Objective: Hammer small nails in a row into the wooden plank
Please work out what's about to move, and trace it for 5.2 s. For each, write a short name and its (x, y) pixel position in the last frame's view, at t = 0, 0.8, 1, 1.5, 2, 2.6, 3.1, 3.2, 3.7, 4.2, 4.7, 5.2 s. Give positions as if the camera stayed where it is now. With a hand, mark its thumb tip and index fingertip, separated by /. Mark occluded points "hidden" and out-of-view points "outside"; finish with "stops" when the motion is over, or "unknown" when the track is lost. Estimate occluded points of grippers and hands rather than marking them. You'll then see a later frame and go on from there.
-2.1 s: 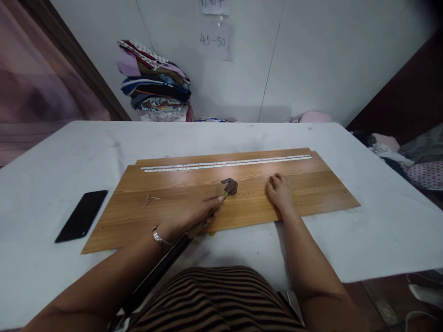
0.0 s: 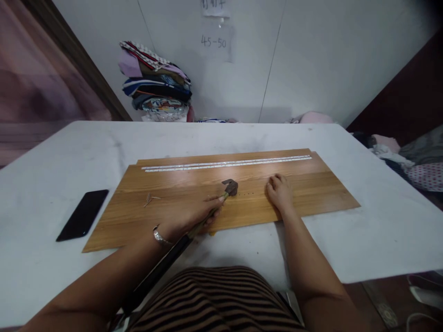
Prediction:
claw hammer with yellow and black handle: (191, 234) (192, 234) (192, 234) (191, 233) (194, 221) (263, 208) (277, 223) (276, 223) (280, 229) (274, 234) stops
left hand: (223, 198)/(218, 210) (225, 197)/(219, 210) (224, 197)/(219, 210) (224, 196)/(218, 210) (223, 177)/(224, 187) (255, 164)/(257, 173) (251, 210)/(253, 213) (237, 219)/(236, 224) (217, 216)/(215, 221) (217, 216)/(216, 219) (216, 214)/(217, 213) (217, 214)/(218, 214)
right hand: (270, 184)/(268, 180) (269, 184)/(268, 180) (269, 184)/(268, 180) (269, 184)/(268, 180) (261, 185)/(256, 181) (263, 192)/(249, 196) (253, 196)/(251, 203) (253, 198)/(249, 203) (256, 203)/(250, 207) (249, 207)/(246, 211) stops

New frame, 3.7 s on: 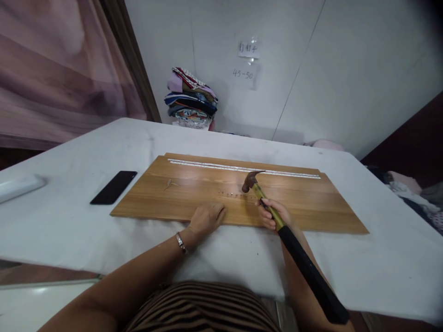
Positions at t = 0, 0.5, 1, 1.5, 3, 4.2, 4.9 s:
claw hammer with yellow and black handle: (282, 229) (276, 233) (276, 233) (276, 233) (275, 234) (276, 237) (275, 238)
right hand: (262, 200)/(257, 205) (256, 204)/(252, 209) (255, 205)/(251, 209) (255, 205)/(252, 210) (255, 210)/(248, 202) (257, 211)/(251, 203) (254, 212)/(249, 206)

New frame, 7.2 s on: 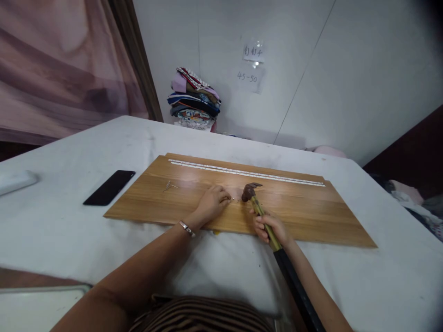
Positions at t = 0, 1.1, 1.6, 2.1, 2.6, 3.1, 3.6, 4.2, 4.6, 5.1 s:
left hand: (229, 200)/(231, 201) (233, 202)/(235, 201) (217, 195)/(220, 192) (208, 195)/(209, 191) stops

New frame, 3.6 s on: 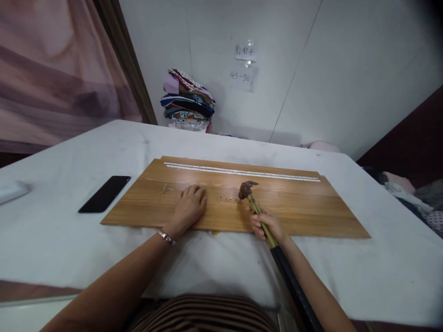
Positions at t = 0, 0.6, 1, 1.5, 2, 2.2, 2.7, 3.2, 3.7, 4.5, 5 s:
left hand: (205, 196)/(205, 192) (205, 196)/(205, 192) (204, 196)/(205, 192) (205, 197)/(207, 191) (213, 204)/(217, 195) stops

